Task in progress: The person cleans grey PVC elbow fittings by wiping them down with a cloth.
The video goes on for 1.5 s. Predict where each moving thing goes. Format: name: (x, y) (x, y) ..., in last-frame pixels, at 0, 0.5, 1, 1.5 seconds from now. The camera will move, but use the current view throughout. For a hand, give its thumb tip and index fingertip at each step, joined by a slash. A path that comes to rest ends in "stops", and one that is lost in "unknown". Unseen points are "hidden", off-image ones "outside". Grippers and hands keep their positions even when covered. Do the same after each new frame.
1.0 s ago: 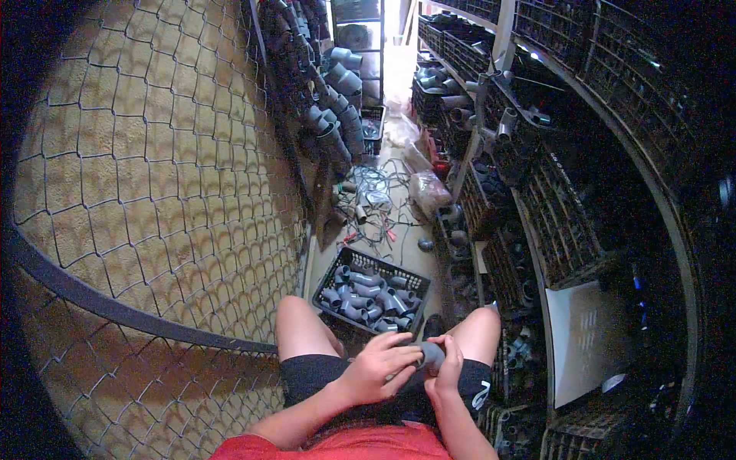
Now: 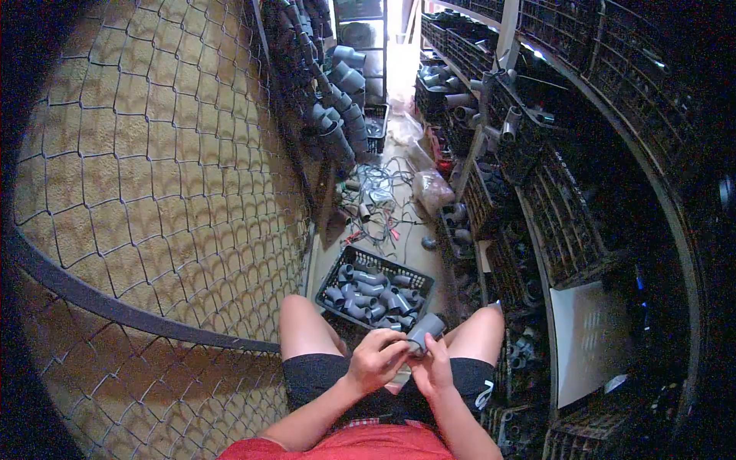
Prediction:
green wiping cloth: (403, 346) (433, 338) (409, 324) (404, 335)
left hand: (407, 355)/(406, 342) (434, 362)/(429, 330) (412, 365)/(411, 352) (420, 360)/(420, 350)

